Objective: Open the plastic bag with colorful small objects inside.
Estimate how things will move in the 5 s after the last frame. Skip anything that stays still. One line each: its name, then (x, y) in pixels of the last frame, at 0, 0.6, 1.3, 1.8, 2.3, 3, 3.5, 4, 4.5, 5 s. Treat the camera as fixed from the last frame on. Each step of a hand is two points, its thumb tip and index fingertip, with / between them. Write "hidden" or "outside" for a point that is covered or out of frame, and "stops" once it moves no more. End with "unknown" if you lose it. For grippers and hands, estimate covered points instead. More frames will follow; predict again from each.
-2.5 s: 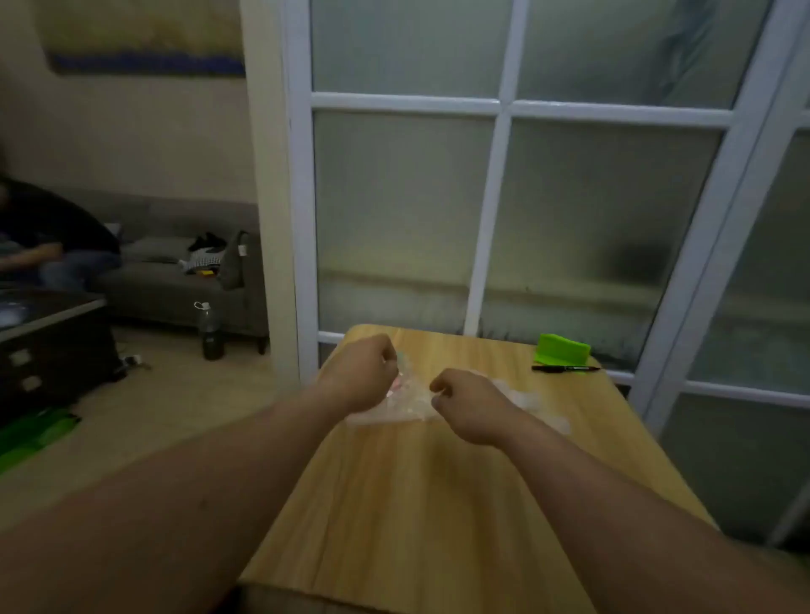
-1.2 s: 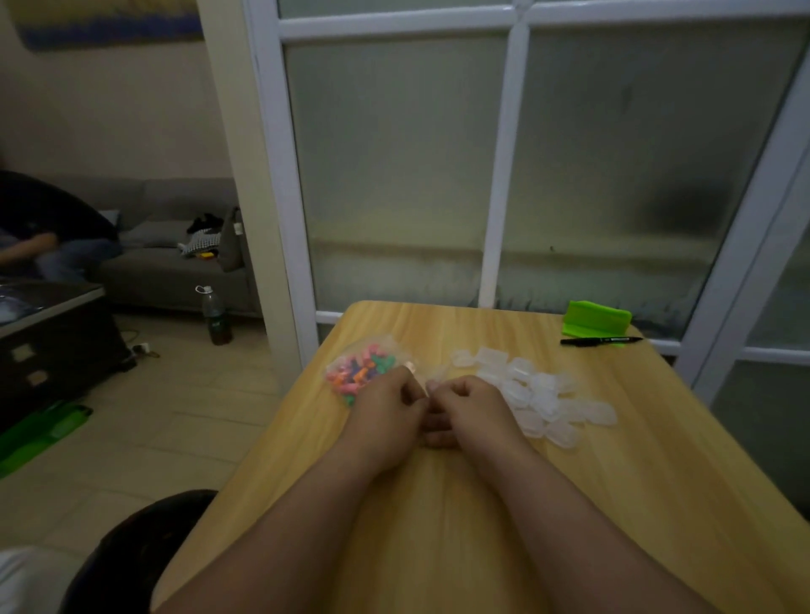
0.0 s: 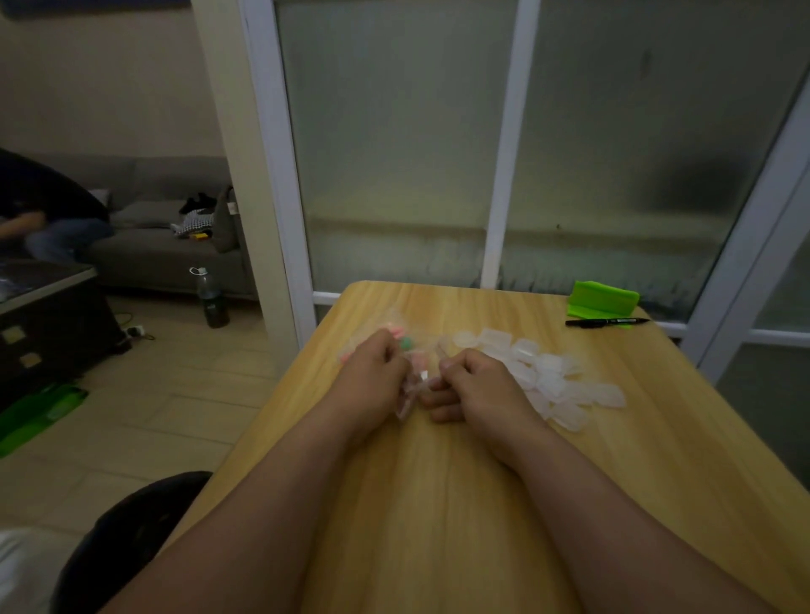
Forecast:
clear plastic bag: (405, 354) (412, 359) (405, 373) (404, 374) (415, 363) (421, 370) (414, 369) (420, 363) (424, 376) (428, 372)
bunch of colorful foam earplugs: (405, 349) (410, 366) (395, 388) (393, 378) (397, 375) (401, 382) (399, 381) (405, 377) (415, 377) (419, 377)
left hand: (405, 357)/(401, 367) (387, 336)/(386, 323) (396, 317)/(394, 334) (367, 328)/(382, 337) (379, 333)/(382, 339) (387, 323)/(388, 329) (374, 342)/(383, 351) (371, 355)/(366, 364) (391, 364)/(399, 373) (380, 357)/(380, 366)
right hand: (444, 363)/(438, 382) (471, 368)/(484, 377) (434, 365)/(416, 362) (432, 375)/(417, 361) (422, 386)/(420, 356) (393, 394)/(406, 371) (401, 378)/(404, 364) (409, 366)/(420, 329) (384, 373)/(384, 377) (398, 366)/(401, 372)

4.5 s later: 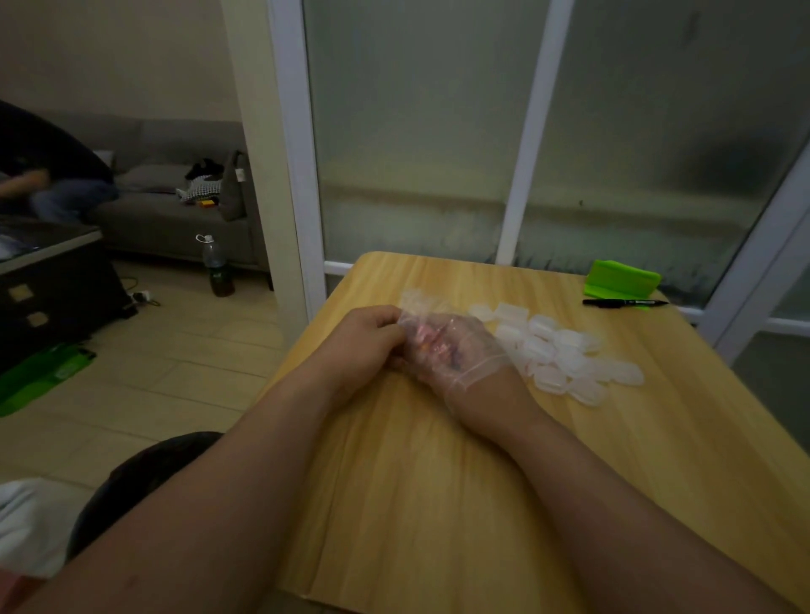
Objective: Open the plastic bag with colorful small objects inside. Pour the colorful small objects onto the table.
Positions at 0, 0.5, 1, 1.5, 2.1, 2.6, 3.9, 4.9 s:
clear plastic bag: (443, 344) (448, 341) (435, 338) (419, 330) (413, 329) (414, 331) stops
bunch of colorful foam earplugs: (435, 344) (439, 344) (430, 348) (430, 337) (422, 355) (428, 346) (447, 367) (454, 372)
left hand: (410, 331)/(417, 340) (400, 323)/(399, 332) (385, 320)/(379, 318) (364, 309)/(356, 318) (364, 303)/(367, 321) (354, 308)/(358, 319) (371, 321)/(354, 309) (372, 321)/(353, 308)
right hand: (405, 339)/(403, 343) (418, 332)/(419, 340) (425, 348)/(425, 350) (409, 343)/(407, 336) (407, 358)/(405, 346) (444, 360)/(459, 359) (471, 383)/(472, 362) (504, 372)/(508, 373)

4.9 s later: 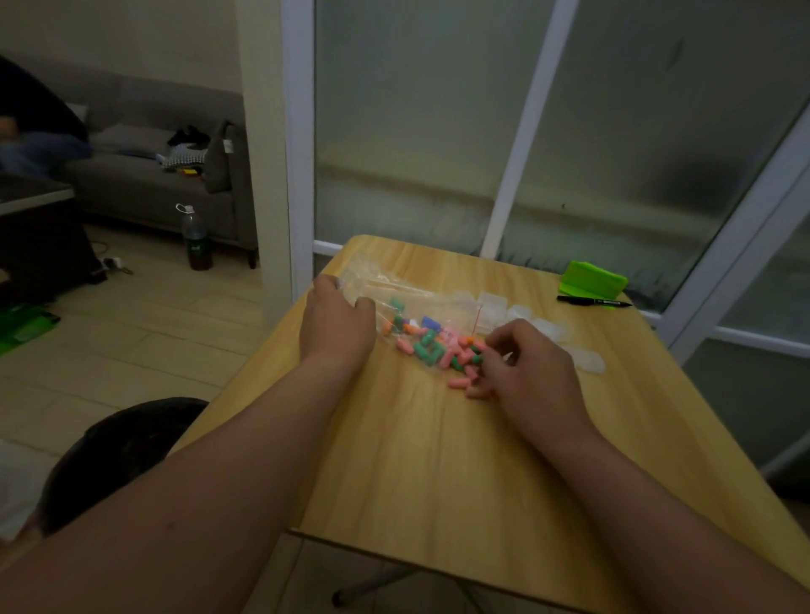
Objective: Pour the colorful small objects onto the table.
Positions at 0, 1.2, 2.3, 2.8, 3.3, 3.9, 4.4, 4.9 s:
clear plastic bag: (408, 310) (408, 306) (404, 296) (399, 301) (389, 304) (388, 309) (395, 311) (397, 312)
bunch of colorful foam earplugs: (438, 348) (421, 334) (426, 325) (423, 328) (421, 330) (421, 342) (434, 343) (457, 356)
left hand: (364, 296)/(345, 283) (381, 286)/(397, 292) (395, 282)/(407, 285) (385, 291)/(394, 288) (370, 297)/(377, 290) (366, 300)/(365, 289) (360, 301)/(370, 296) (361, 295)/(362, 292)
right hand: (483, 350)/(487, 351) (450, 326)/(443, 340) (406, 323)/(407, 320) (407, 329)/(410, 336) (412, 329)/(420, 342) (397, 347)/(393, 351) (415, 345)/(415, 357) (446, 334)/(434, 331)

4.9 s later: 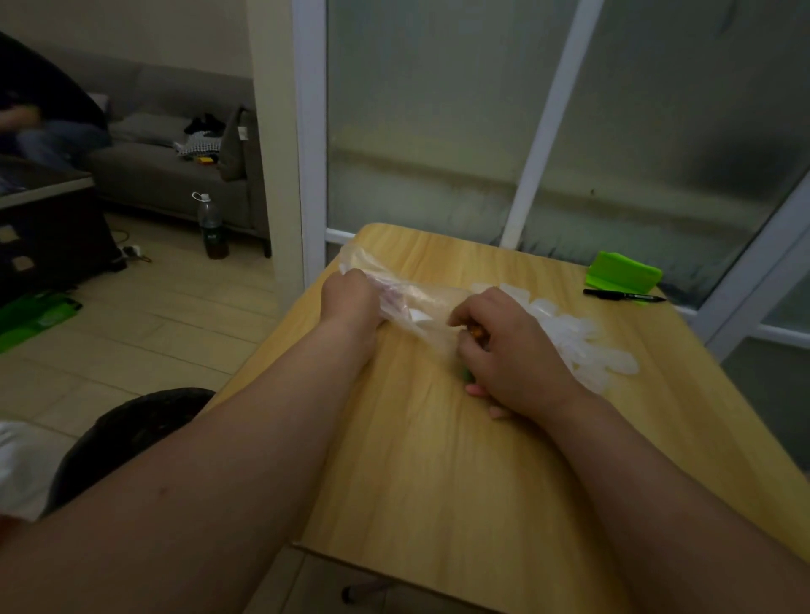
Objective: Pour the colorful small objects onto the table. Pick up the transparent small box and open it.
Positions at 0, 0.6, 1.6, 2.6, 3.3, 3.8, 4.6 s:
clear plastic bag: (410, 305) (411, 311) (432, 320) (416, 304) stops
bunch of colorful foam earplugs: (475, 354) (477, 360) (488, 368) (538, 374) (541, 365) (516, 363) (516, 363)
left hand: (373, 287)/(374, 283) (366, 278)/(329, 243) (406, 291)/(414, 274) (499, 391)/(503, 384) (523, 387)/(511, 380) (499, 325)/(496, 328) (482, 316)/(482, 320)
right hand: (463, 330)/(450, 327) (466, 336)/(456, 327) (523, 312)/(503, 319) (623, 351)/(605, 364) (519, 400)/(532, 394) (571, 352)/(590, 345) (579, 365)/(575, 341)

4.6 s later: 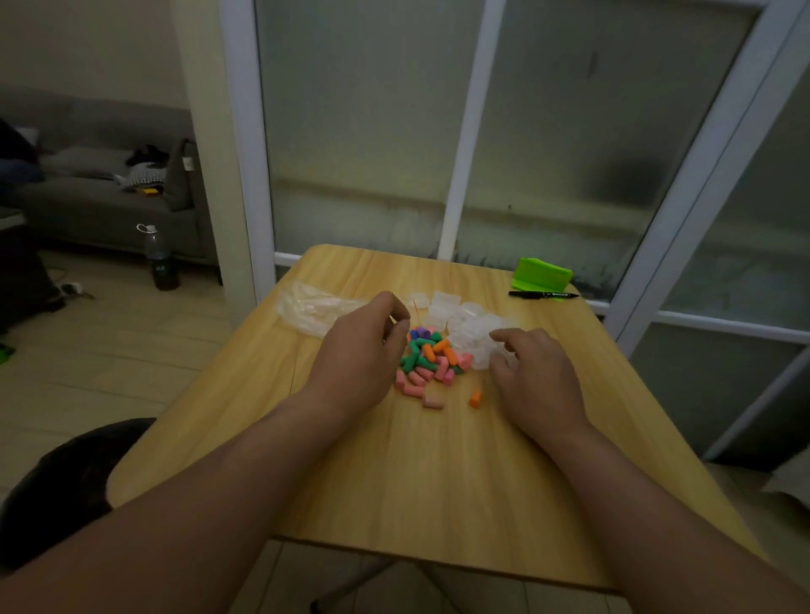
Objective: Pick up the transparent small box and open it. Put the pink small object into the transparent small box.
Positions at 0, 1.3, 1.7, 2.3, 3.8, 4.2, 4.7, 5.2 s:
small transparent hinged box: hidden (451, 357) (441, 347) (432, 370) (375, 351) (382, 354) (402, 354) (386, 348)
pink foam earplug: hidden hidden hidden hidden (443, 371) (443, 369) (399, 355) (384, 355)
left hand: (405, 319)/(406, 323) (461, 363)/(467, 328) (443, 343)/(457, 324) (434, 376)/(443, 363) (359, 310)/(400, 329) (364, 312)/(406, 333) (372, 318)/(412, 339) (363, 306)/(407, 327)
right hand: (496, 356)/(493, 336) (460, 346)/(453, 343) (444, 335)/(443, 337) (436, 367)/(441, 373) (441, 370)/(438, 357) (450, 371)/(455, 370) (405, 354)/(408, 353) (470, 312)/(457, 309)

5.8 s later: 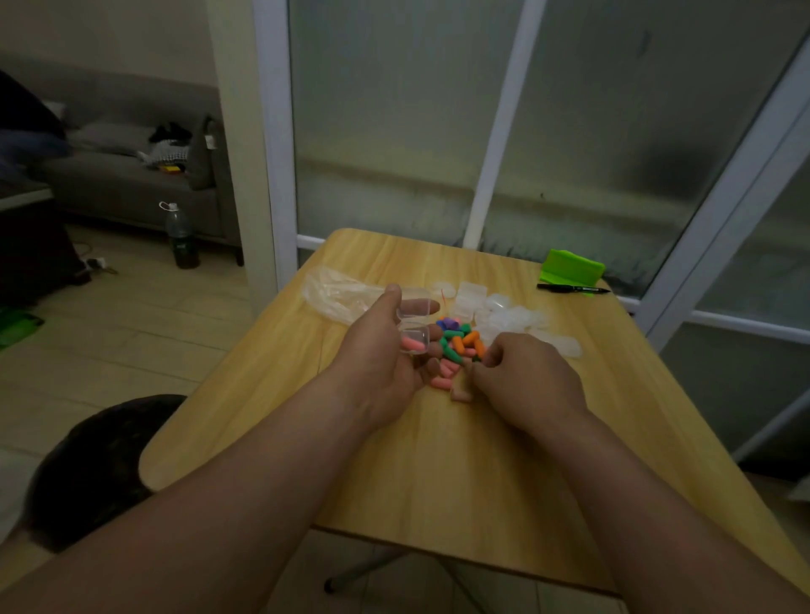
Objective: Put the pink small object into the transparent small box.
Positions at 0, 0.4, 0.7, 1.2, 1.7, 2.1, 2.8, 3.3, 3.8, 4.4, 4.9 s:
small transparent hinged box: (414, 335) (417, 338) (422, 338) (432, 346) (438, 343) (432, 343) (480, 351) (555, 365) (536, 351) stops
pink foam earplug: (413, 343) (415, 346) (421, 350) (430, 353) (436, 356) (430, 349) hidden hidden (532, 355) hidden hidden
pink foam earplug: (490, 353) (489, 354) (478, 327) (432, 343) (438, 345) (432, 340) hidden hidden (537, 348) hidden hidden
left hand: (394, 290)/(438, 312) (398, 291)/(441, 314) (405, 293)/(447, 316) (423, 295)/(461, 320) (420, 288)/(468, 324) (425, 285)/(472, 323) (483, 363)/(503, 358) (460, 300)/(465, 306) (456, 295)/(464, 298) (451, 293)/(460, 297) (445, 290)/(455, 294)
right hand: (475, 363)/(491, 373) (483, 363)/(494, 374) (479, 327)/(490, 333) (435, 344)/(438, 339) (481, 307)/(463, 287) (426, 349)/(439, 344) (474, 366)/(475, 321) (553, 368)/(552, 367) (524, 358)/(529, 339) (509, 351)/(504, 332) (510, 349)/(512, 332)

